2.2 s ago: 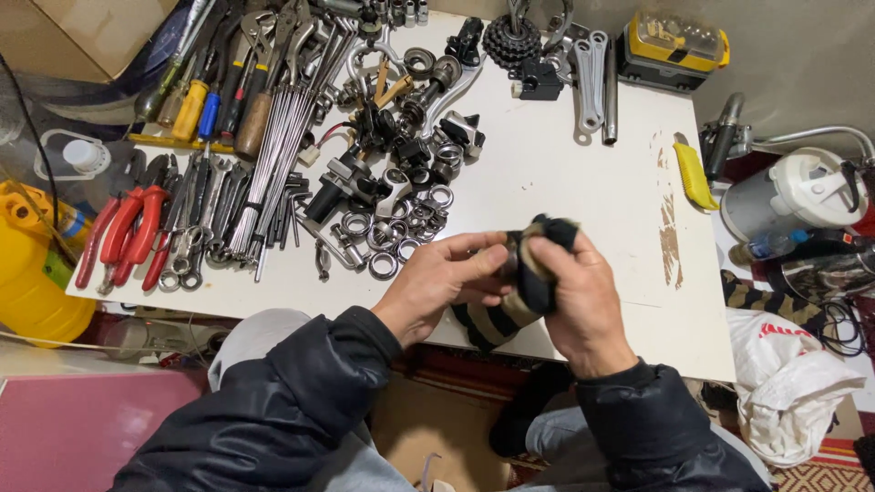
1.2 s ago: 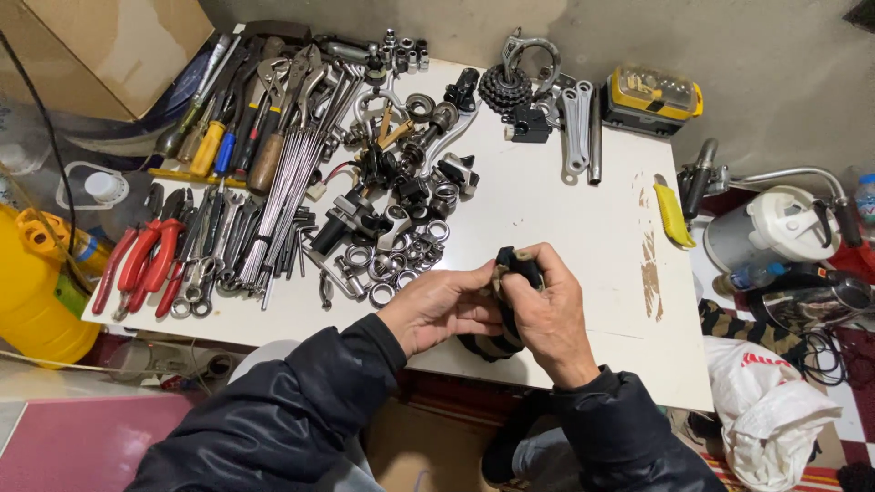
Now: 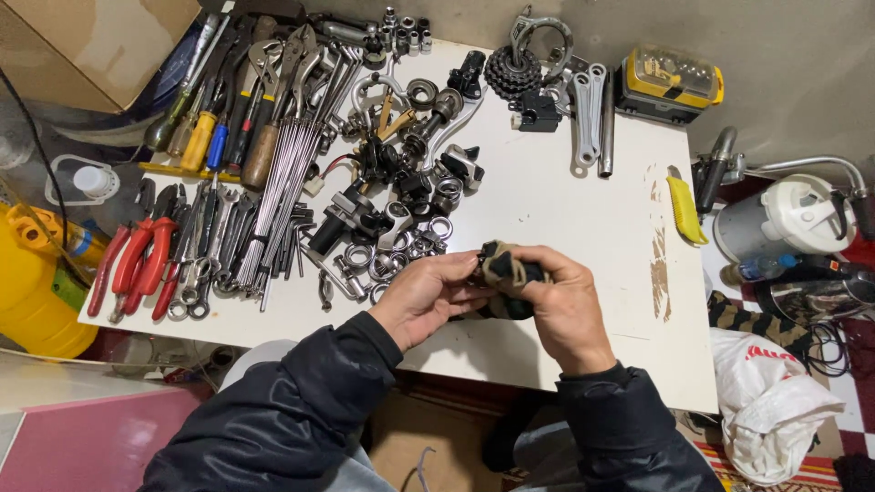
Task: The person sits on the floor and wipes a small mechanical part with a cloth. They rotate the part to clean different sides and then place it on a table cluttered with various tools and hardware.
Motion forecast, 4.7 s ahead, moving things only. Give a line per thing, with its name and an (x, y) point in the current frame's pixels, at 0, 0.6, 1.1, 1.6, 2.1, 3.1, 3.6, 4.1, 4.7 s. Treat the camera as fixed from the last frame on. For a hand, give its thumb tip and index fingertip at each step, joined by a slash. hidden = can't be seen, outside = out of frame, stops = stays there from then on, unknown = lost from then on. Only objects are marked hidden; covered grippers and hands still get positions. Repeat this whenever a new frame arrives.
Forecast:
camouflage cloth: (509, 276) (509, 268) (524, 251) (505, 256) (504, 264) (511, 278) (510, 275) (504, 276) (496, 269)
left hand: (479, 258)/(488, 255) (478, 250)/(486, 242) (474, 247)/(482, 241) (481, 250)/(474, 215) (485, 267)/(488, 235) (496, 275)/(492, 241) (493, 269)/(495, 233) (490, 274)/(492, 242) (485, 274)/(490, 235)
right hand: (492, 283)/(502, 250) (493, 285)/(498, 252) (532, 239)/(535, 223) (522, 225)/(510, 219) (492, 261)/(499, 248) (504, 251)/(513, 243) (511, 248)/(516, 239) (502, 254)/(505, 250) (492, 262)/(494, 253)

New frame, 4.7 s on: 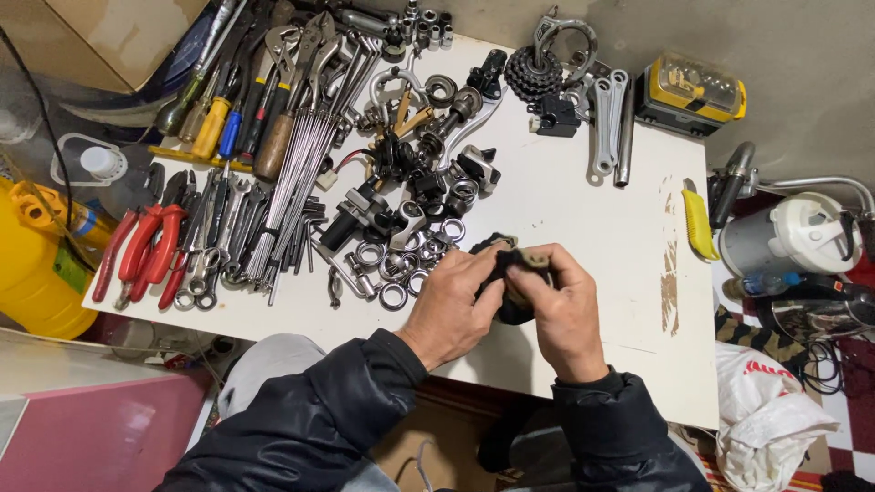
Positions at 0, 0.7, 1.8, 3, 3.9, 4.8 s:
left hand: (502, 283)/(509, 243) (509, 283)/(508, 258) (500, 282)/(503, 250) (505, 284)/(505, 250) (506, 292)/(494, 245) (489, 240)/(497, 236)
right hand: (509, 270)/(511, 261) (524, 264)/(532, 260) (501, 272)/(507, 265) (513, 265)/(515, 258) (513, 268)/(513, 248) (544, 246)/(529, 232)

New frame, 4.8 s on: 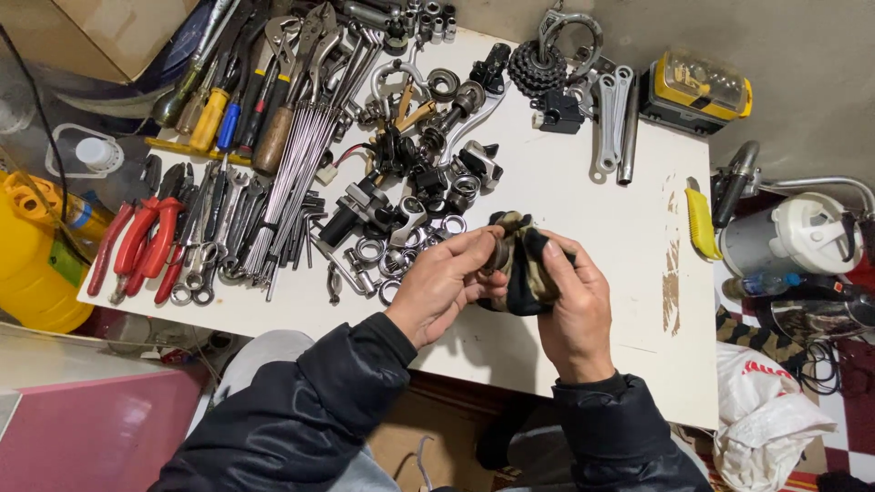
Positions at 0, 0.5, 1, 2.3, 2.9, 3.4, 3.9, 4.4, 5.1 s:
camouflage cloth: (525, 268) (514, 275) (524, 279) (533, 285) (523, 282) (513, 274) (545, 268) (516, 272) (515, 262)
round metal bearing cup: (498, 254) (497, 266) (501, 267) (511, 275) hidden hidden (504, 261) hidden hidden
left hand: (493, 237)/(501, 233) (498, 248)/(503, 249) (505, 257)/(510, 263) (513, 261)/(515, 282) (507, 267)/(505, 278) (508, 258)/(511, 264) (507, 256)/(507, 266) (507, 261)/(508, 252) (503, 258)/(506, 260)
right hand: (550, 244)/(535, 230) (514, 262)/(509, 245) (547, 260)/(529, 237) (551, 237)/(538, 241) (525, 261)/(519, 249) (498, 281)/(494, 257) (568, 238)/(552, 222) (511, 275)/(513, 239) (507, 275)/(498, 246)

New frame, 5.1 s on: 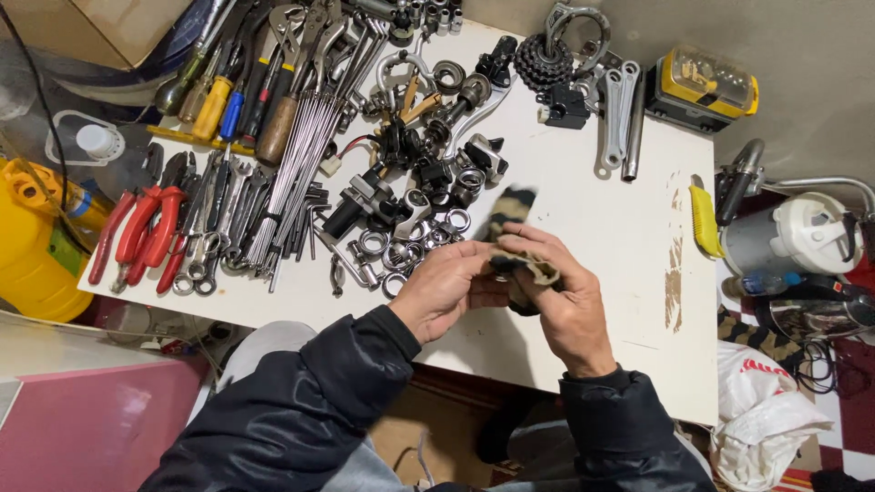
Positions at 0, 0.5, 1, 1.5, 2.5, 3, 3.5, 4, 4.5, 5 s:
camouflage cloth: (520, 257) (558, 258) (555, 258) (526, 261) (574, 244) (535, 270) (549, 252) (576, 257) (529, 277) (566, 247)
round metal bearing cup: hidden (520, 268) (519, 267) (518, 264) (518, 258) (519, 258) (521, 258) (523, 259) (516, 250) (522, 259)
left hand: (507, 253)/(509, 256) (518, 258)/(513, 266) (516, 255)/(513, 263) (498, 246)/(502, 252) (505, 245)/(519, 240) (514, 261)/(526, 246) (513, 248)/(527, 239) (513, 248)/(524, 242) (506, 234)/(514, 230) (509, 248)/(528, 250)
right hand: (511, 270)/(503, 241) (566, 228)/(553, 224) (549, 241)/(553, 231) (519, 262)/(527, 230) (600, 224)/(595, 224) (519, 271)/(526, 242) (543, 258)/(543, 235) (559, 245)/(571, 234) (512, 265)/(530, 220) (505, 268)/(530, 235)

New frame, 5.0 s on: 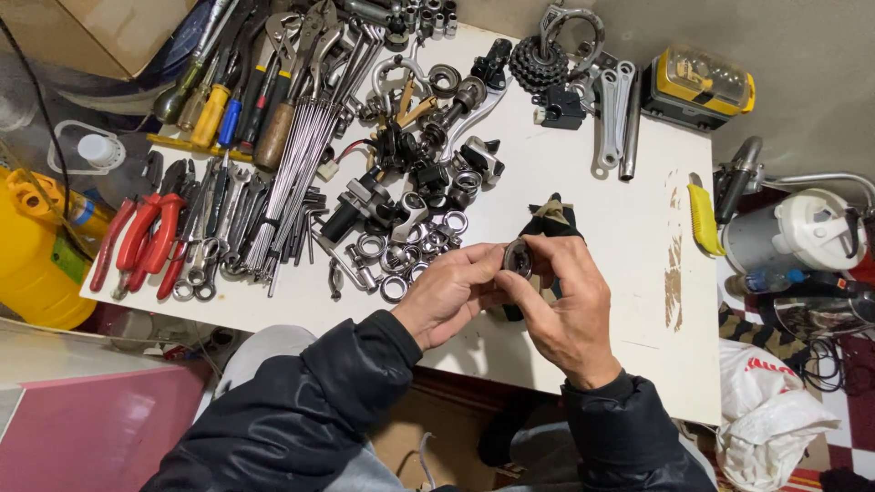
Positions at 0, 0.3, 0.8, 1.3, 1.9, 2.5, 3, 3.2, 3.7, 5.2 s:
camouflage cloth: (547, 239) (547, 239) (547, 239) (549, 244) (515, 262) (562, 253) (543, 258) (545, 253) (520, 264) (527, 281)
round metal bearing cup: (517, 260) (518, 263) (507, 250) (499, 248) (503, 255) (508, 262) (507, 260) (507, 258) (503, 250) hidden
left hand: (504, 248)/(523, 250) (503, 249)/(522, 257) (490, 235)/(514, 242) (479, 224)/(506, 247) (495, 240)/(507, 255) (508, 240)/(527, 264) (514, 255)/(528, 277) (496, 234)/(517, 251) (492, 227)/(515, 244) (503, 247)/(502, 238)
right hand: (499, 269)/(523, 235) (501, 273)/(524, 240) (529, 275)/(557, 247) (555, 279)/(562, 255) (492, 277)/(507, 246) (567, 239)/(564, 230) (548, 238)/(553, 229) (583, 234)/(580, 226) (543, 254)/(547, 234) (519, 280)/(513, 263)

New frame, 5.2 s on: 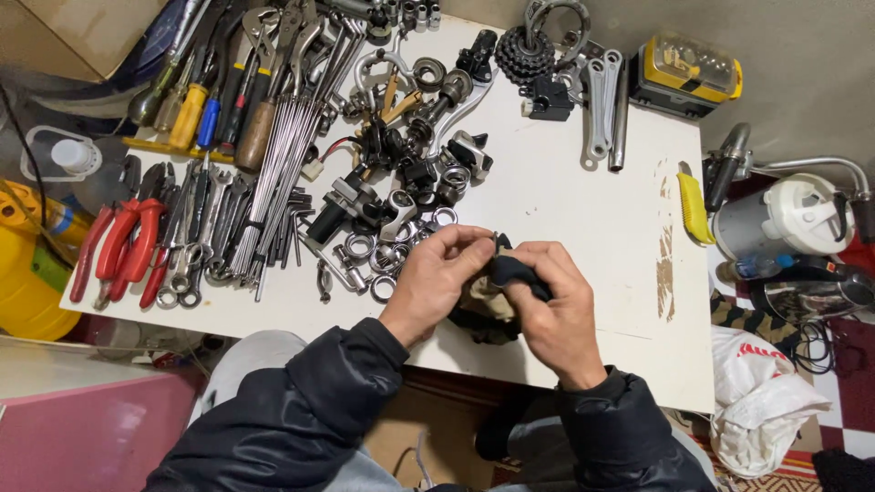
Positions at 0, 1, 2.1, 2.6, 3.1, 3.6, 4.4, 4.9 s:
camouflage cloth: (495, 292) (532, 271) (511, 272) (512, 315) (586, 261) (588, 261) (601, 242) (604, 240)
round metal bearing cup: hidden (490, 255) (495, 251) (511, 257) (492, 249) (493, 230) (508, 121) (507, 106)
left hand: (490, 244)/(490, 234) (483, 224)/(493, 257) (484, 228)/(492, 265) (520, 272)/(513, 238) (483, 235)/(490, 233) (508, 244)/(498, 218) (506, 107)/(502, 111) (495, 107)/(512, 92)
right hand: (507, 276)/(501, 259) (550, 257)/(550, 235) (517, 270)/(509, 260) (531, 274)/(521, 256) (615, 219)/(619, 220) (565, 278)/(565, 262) (587, 244)/(604, 230) (590, 244)/(605, 225)

